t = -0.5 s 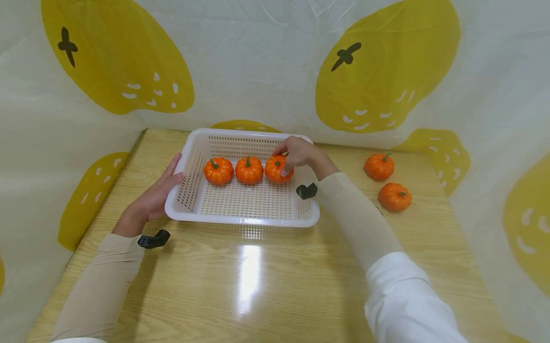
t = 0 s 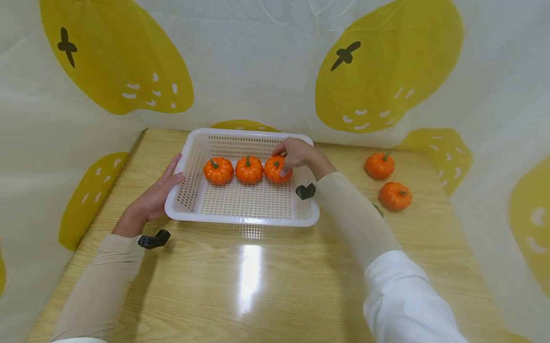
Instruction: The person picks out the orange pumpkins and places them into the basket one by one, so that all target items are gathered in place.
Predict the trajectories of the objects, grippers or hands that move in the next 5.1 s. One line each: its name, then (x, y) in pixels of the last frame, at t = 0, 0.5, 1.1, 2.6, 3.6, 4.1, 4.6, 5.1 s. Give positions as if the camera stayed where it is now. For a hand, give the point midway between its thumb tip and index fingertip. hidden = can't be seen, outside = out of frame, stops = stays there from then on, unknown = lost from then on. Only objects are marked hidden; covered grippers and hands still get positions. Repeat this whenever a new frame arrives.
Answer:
small orange pumpkin: (379, 166) (379, 166) (379, 166) (379, 166) (371, 160) (360, 149) (350, 143) (340, 140)
right hand: (283, 166) (288, 152) (334, 126) (398, 157) (384, 155) (371, 144) (361, 140) (350, 135)

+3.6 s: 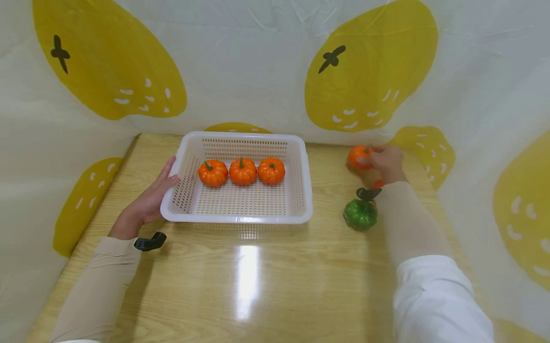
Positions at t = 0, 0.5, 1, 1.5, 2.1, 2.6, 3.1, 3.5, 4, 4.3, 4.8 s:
small orange pumpkin: (361, 158) (350, 148) (340, 143) (331, 139) (314, 141) (300, 146) (286, 150) (275, 154) (263, 160) (259, 164) (251, 168)
right hand: (373, 153) (360, 143) (351, 139) (340, 134) (324, 136) (309, 141) (294, 146) (282, 151) (271, 157) (265, 160) (257, 164)

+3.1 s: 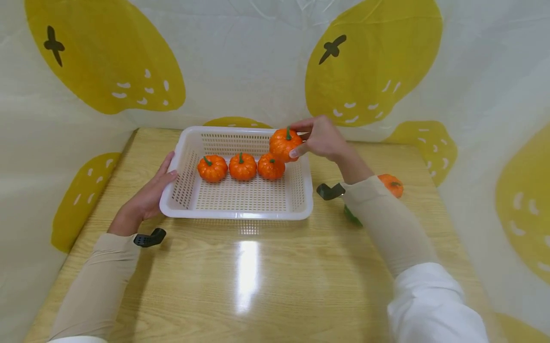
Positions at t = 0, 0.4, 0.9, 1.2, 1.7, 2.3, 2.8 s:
small orange pumpkin: (286, 145) (274, 149) (263, 155) (258, 159) (250, 163) (241, 168) (235, 173)
right hand: (294, 142) (282, 146) (270, 152) (265, 156) (256, 159) (246, 164) (240, 169)

